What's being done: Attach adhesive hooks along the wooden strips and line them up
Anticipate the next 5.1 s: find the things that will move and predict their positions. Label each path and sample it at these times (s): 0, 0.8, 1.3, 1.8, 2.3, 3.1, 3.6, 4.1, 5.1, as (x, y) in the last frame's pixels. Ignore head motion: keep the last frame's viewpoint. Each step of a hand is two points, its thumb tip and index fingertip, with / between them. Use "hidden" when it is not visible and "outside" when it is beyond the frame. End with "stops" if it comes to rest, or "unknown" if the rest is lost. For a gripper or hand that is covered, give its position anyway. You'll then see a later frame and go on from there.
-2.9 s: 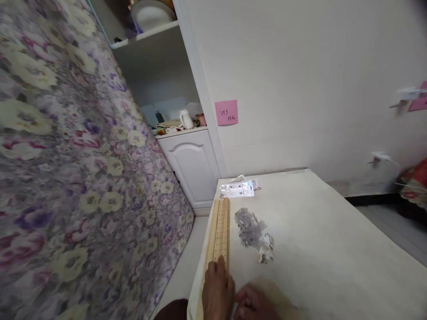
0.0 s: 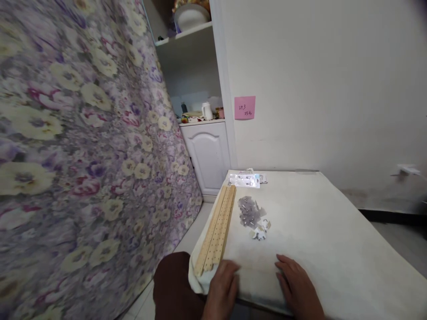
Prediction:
perforated wooden strip: (223, 223) (225, 223) (225, 222) (225, 223) (225, 223) (224, 224) (228, 230) (237, 233) (283, 294)
left hand: (236, 275)/(241, 270) (219, 260)/(218, 253) (218, 264)/(218, 255) (217, 264)/(217, 247) (217, 264)/(217, 247) (219, 268)/(217, 251) (225, 273)/(224, 256) (233, 280)/(235, 260) (224, 236)/(218, 228)
right hand: (280, 275)/(275, 265) (281, 276)/(276, 266) (280, 277)/(277, 268) (280, 276)/(276, 267) (280, 275)/(276, 267) (280, 275)/(276, 265) (238, 272)/(237, 258) (238, 272)/(238, 258) unknown

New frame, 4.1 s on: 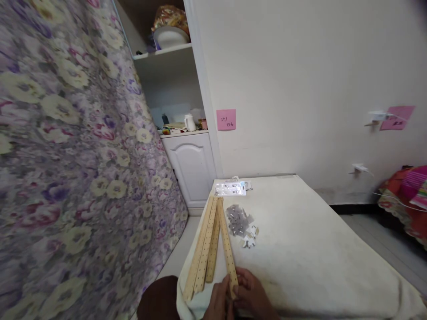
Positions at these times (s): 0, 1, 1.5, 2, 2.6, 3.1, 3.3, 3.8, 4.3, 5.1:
perforated wooden strip: (228, 246) (277, 302) (290, 257) (286, 256) (283, 253) (288, 256) (288, 256) (288, 255) (279, 255) (285, 252)
left hand: (227, 299)/(228, 276) (214, 251)/(208, 243) (231, 248)/(231, 245) (233, 254)/(233, 243) (236, 252)/(234, 243) (233, 256)/(233, 245) (233, 256)/(233, 245) (232, 259)/(232, 246) (232, 262)/(233, 248) (232, 256)/(232, 246)

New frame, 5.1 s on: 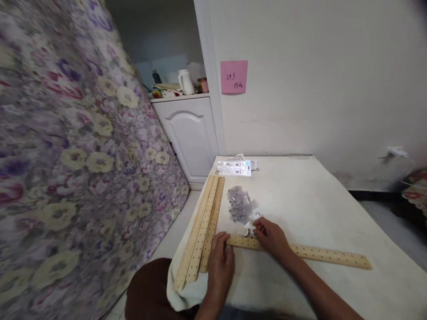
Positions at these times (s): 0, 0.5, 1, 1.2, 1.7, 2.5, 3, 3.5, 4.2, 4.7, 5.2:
white adhesive hook: hidden hidden hidden (248, 225) (250, 228) (230, 241) (237, 247) (235, 238) stops
left hand: (229, 247)/(230, 236) (228, 246)/(229, 236) (229, 246)/(230, 236) (229, 245)/(230, 235) (228, 244)/(229, 235) (227, 243)/(231, 249) (234, 246)/(234, 256) (227, 243)/(230, 242) (234, 248)/(233, 242) (232, 248)/(234, 247) (232, 247)/(235, 247)
right hand: (257, 230)/(255, 227) (259, 216)/(255, 214) (255, 230)/(249, 227) (252, 227)/(249, 228) (249, 229)/(249, 229) (242, 239)/(235, 235) (238, 242)/(238, 241) (241, 234)/(238, 236) (239, 233)/(238, 234) (236, 236)/(234, 233) (236, 238)/(234, 234)

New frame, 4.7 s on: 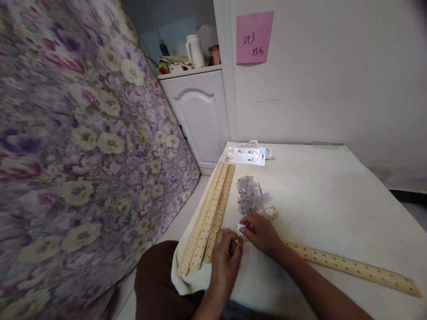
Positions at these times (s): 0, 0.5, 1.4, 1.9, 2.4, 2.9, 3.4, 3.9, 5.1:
perforated wooden strip: (318, 257) (318, 257) (319, 257) (319, 257) (319, 257) (319, 258) (319, 259) (314, 259) (300, 281)
left hand: (239, 243)/(241, 242) (239, 242)/(242, 242) (239, 243)/(242, 241) (240, 242)/(243, 237) (239, 243)/(241, 233) (239, 243)/(242, 235) (238, 243)/(238, 232) (236, 245)/(235, 232) (233, 245)/(227, 225)
right hand: (244, 230)/(242, 226) (244, 232)/(242, 227) (245, 233)/(242, 226) (245, 232)/(243, 226) (245, 232)/(243, 226) (246, 233)/(243, 225) (258, 230)/(254, 224) (332, 266)/(327, 250) (320, 297)/(318, 286)

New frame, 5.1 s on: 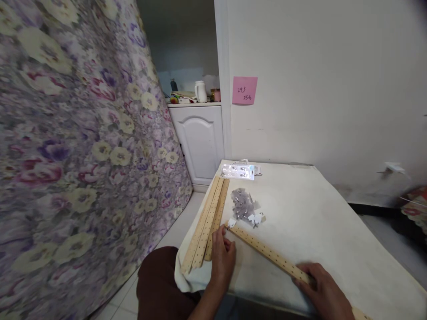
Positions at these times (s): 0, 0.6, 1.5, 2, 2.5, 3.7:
perforated wooden strip: (284, 264) (282, 270) (267, 259) stops
white adhesive hook: (252, 219) (252, 219) (252, 217) (252, 224) (243, 229) (241, 231)
left hand: (231, 242)/(225, 225) (231, 242)/(226, 225) (234, 241)/(234, 237) (234, 242)/(235, 239) (233, 244)/(237, 237) (235, 238)/(239, 237)
right hand: (299, 278)/(298, 272) (296, 288)/(296, 280) (258, 220)/(259, 221) (253, 223)/(255, 223) (245, 229)/(246, 230) (245, 230)/(244, 230)

